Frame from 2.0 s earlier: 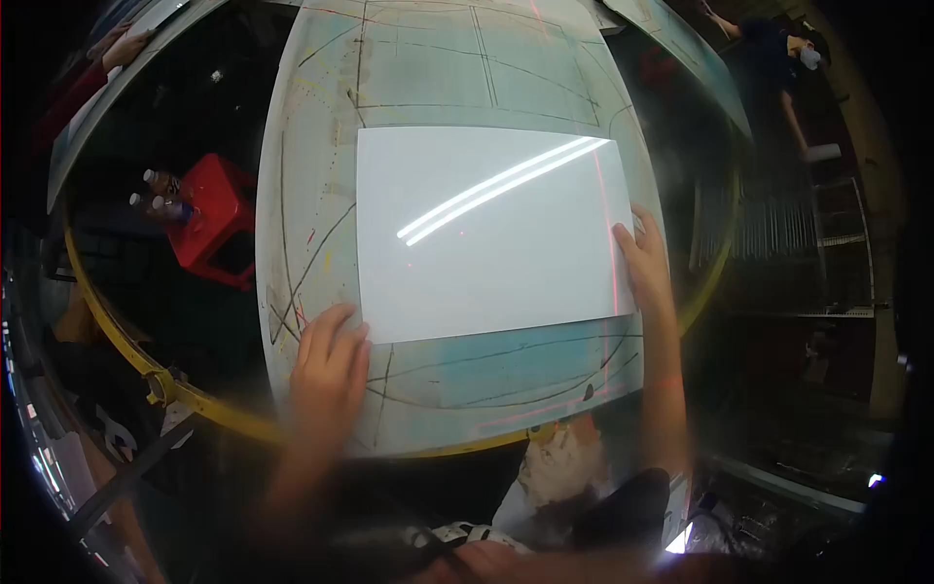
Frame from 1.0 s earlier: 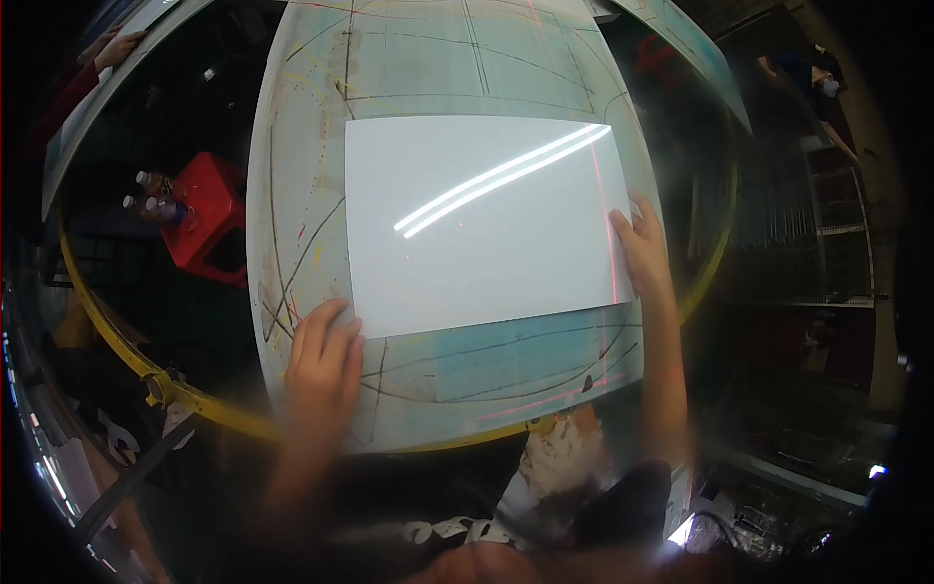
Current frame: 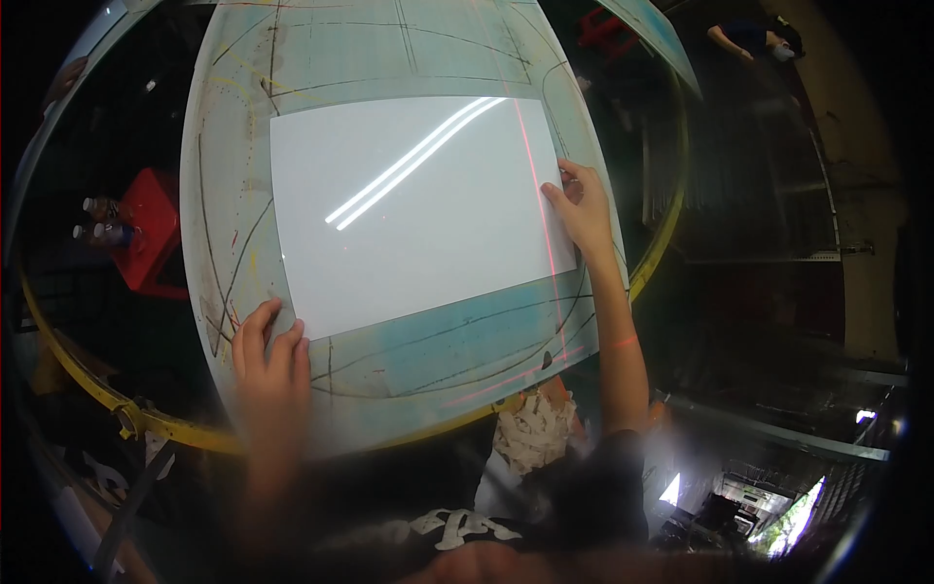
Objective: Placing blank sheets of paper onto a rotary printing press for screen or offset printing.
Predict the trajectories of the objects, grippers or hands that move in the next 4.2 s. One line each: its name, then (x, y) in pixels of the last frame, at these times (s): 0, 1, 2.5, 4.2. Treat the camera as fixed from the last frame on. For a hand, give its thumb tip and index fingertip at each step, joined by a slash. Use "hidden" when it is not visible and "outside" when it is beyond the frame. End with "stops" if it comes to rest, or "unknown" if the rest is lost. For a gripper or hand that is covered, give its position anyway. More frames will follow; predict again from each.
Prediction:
glossy white paper sheet: (419, 209) (110, 29) stops
glossy white paper sheet: hidden hidden (631, 583) (550, 177)
left hand: (293, 347)/(294, 330) (288, 423)/(298, 391) (451, 525)/(486, 522) (459, 281)/(462, 259)
right hand: (541, 189)/(557, 162) (639, 355)/(646, 335) (653, 542)/(654, 548) (643, 176)/(640, 164)

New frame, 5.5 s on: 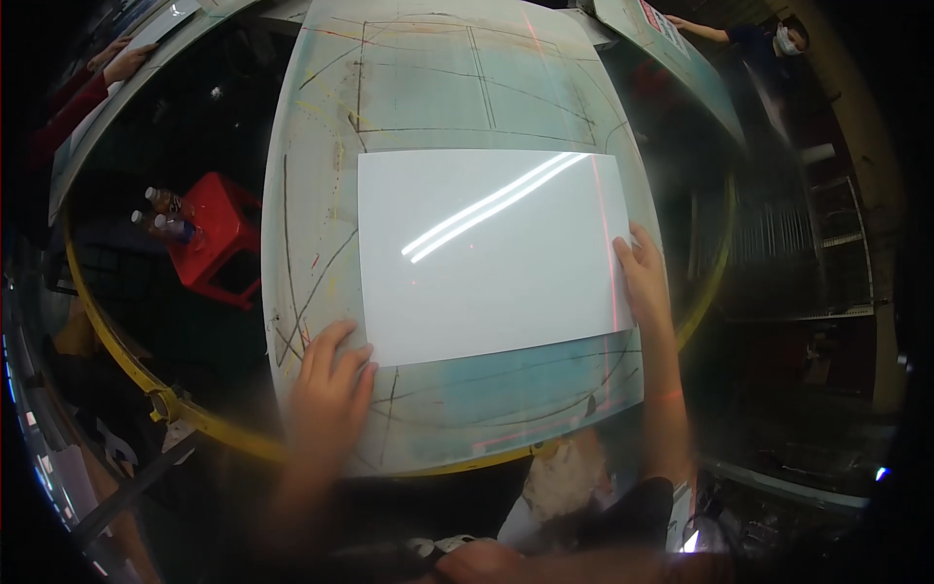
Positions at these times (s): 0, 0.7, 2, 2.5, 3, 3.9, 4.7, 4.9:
left hand: (366, 372)/(363, 356) (364, 370)/(360, 357) (352, 363)/(352, 350) (336, 407)/(344, 382) (350, 456)/(361, 435) (396, 503)/(409, 487) (467, 547)/(487, 543) outside/(531, 577)
right hand: (617, 239)/(619, 222) (612, 237)/(616, 219) (599, 242)/(609, 217) (621, 302)/(644, 264) (613, 541)/(628, 530) (600, 556)/(613, 547) outside outside

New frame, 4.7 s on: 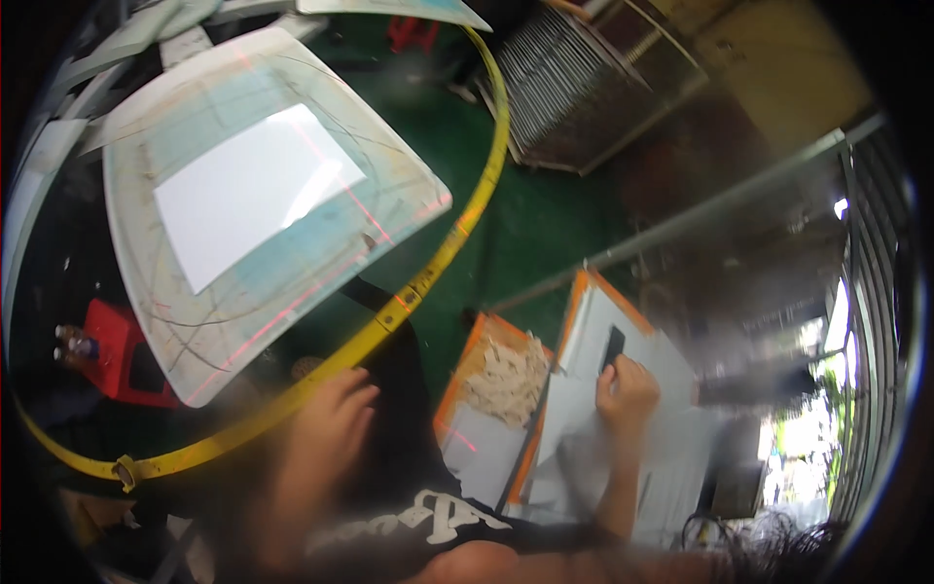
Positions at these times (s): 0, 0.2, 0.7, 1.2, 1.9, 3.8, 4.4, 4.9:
glossy white paper sheet: (606, 431) (631, 419) (565, 296) (346, 210) (384, 127) (363, 130) (358, 113) (355, 116)
left hand: (365, 415)/(374, 396) (431, 436)/(442, 408) (433, 408)/(430, 384) (295, 322)/(281, 306) (325, 176)/(307, 157) unknown
right hand: (608, 368)/(613, 376) (582, 342)/(596, 354) (344, 409)/(353, 376) (485, 134)/(512, 85) (447, 96)/(445, 89) (421, 95)/(419, 89) stops

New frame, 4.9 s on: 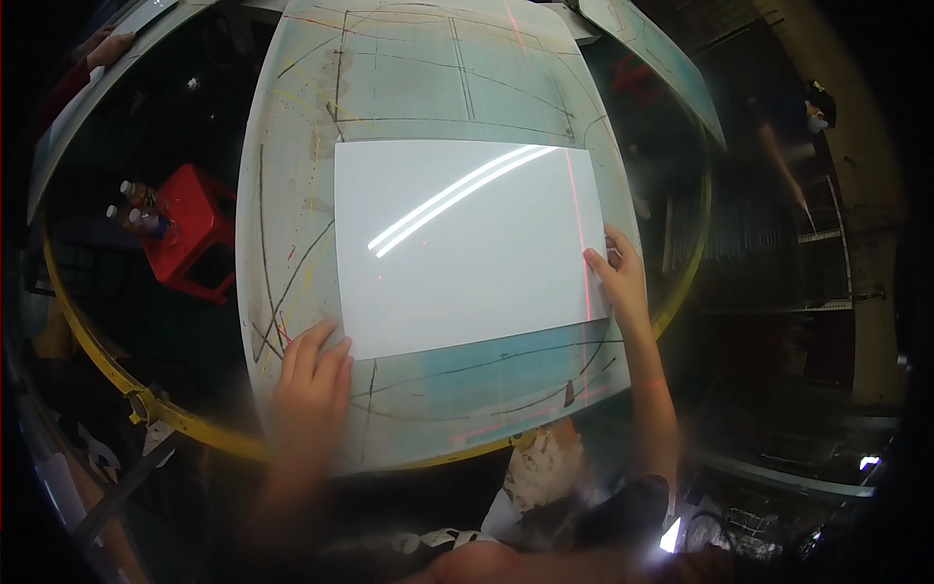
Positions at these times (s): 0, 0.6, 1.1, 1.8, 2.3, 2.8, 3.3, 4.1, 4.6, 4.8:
glossy white paper sheet: (473, 244) (465, 246) (437, 224) stops
left hand: (344, 362)/(342, 345) (340, 363)/(340, 345) (343, 377)/(341, 348) (382, 477)/(394, 452) (400, 515)/(408, 498) (385, 527)/(387, 511) (411, 556)/(417, 547) (406, 573)/(412, 565) (430, 571)/(442, 561) (444, 571)/(458, 560)
right hand: (586, 254)/(598, 226) (576, 256)/(591, 226) (578, 259)/(592, 226) (595, 537)/(610, 525) (572, 536)/(588, 525) (569, 530)/(589, 512) outside (512, 583)/(534, 573) (574, 554)/(586, 550) (577, 553)/(587, 551)

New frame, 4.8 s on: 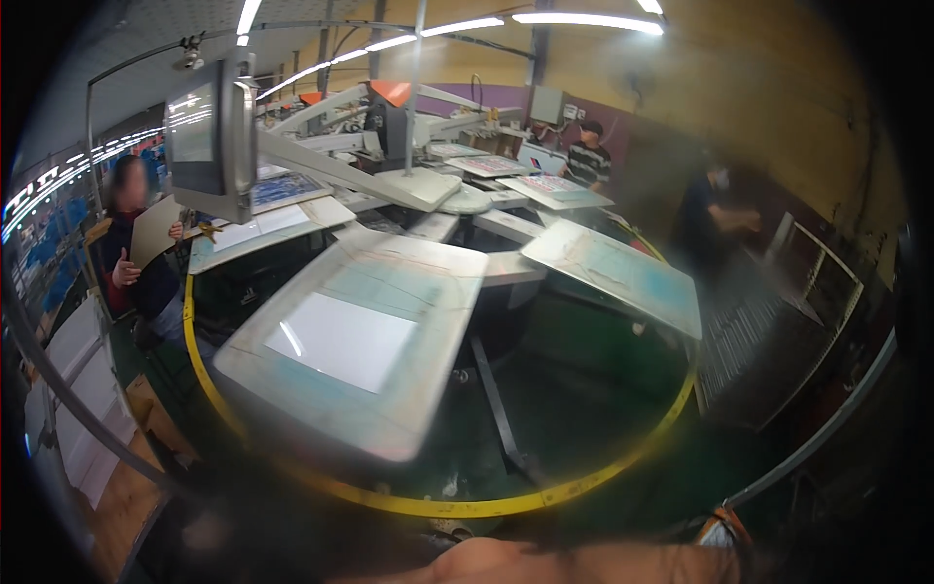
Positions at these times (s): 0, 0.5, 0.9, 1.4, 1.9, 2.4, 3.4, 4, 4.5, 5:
glossy white paper sheet: hidden hidden hidden (576, 402) (524, 377) (502, 367) (499, 369) stops
left hand: (525, 564)/(536, 547) (557, 582)/(573, 569) (580, 573)/(594, 558) (493, 440)/(494, 429) (442, 380)/(440, 361) (430, 411)/(431, 399) stops
right hand: (658, 573)/(669, 571) (671, 583)/outside (667, 521)/(678, 524) (647, 364)/(672, 330) (596, 360)/(600, 347) (572, 357)/(576, 348) (569, 357)/(573, 346) (569, 364)/(572, 349) stops

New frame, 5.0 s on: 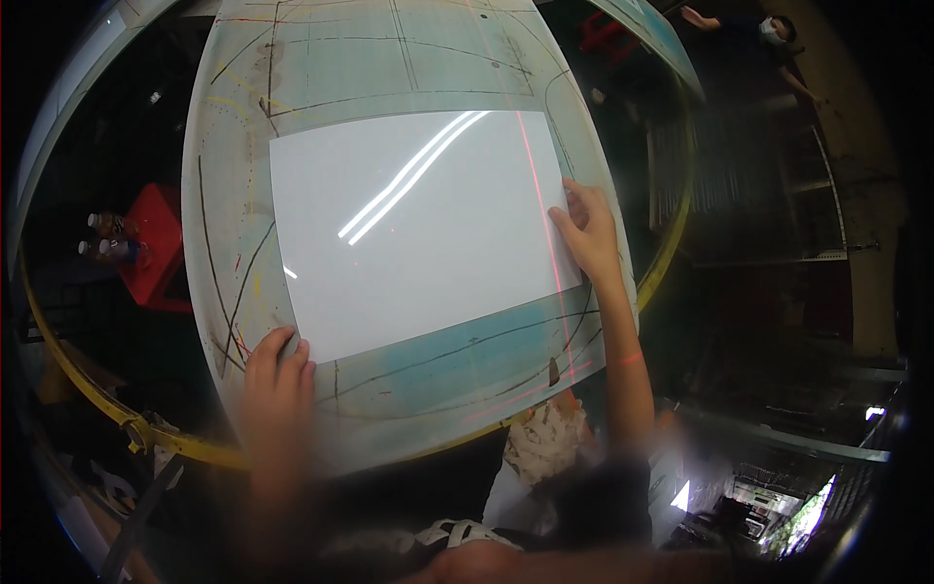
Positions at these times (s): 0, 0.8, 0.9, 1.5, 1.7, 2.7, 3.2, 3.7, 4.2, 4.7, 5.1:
glossy white paper sheet: (426, 229) (420, 198) stops
glossy white paper sheet: hidden hidden hidden hidden hidden hidden (661, 583) (630, 388) (612, 223) (589, 196) (561, 199)
left hand: (303, 368)/(301, 347) (368, 454)/(359, 446) (377, 458)/(368, 452) (472, 507)/(472, 501) (485, 538)/(487, 528) outside (558, 569)/(580, 542) (510, 402)/(509, 376) (532, 302)/(531, 270) (500, 310)/(500, 291) unknown
right hand: (551, 211)/(563, 181) (617, 459)/(624, 445) (621, 475)/(626, 461) (600, 469)/(602, 464) (600, 470)/(602, 465) (609, 496)/(609, 496) (625, 541)/(628, 548) (729, 393)/(759, 372) (699, 236)/(696, 221) (654, 188)/(647, 178) (653, 188)/(647, 179)

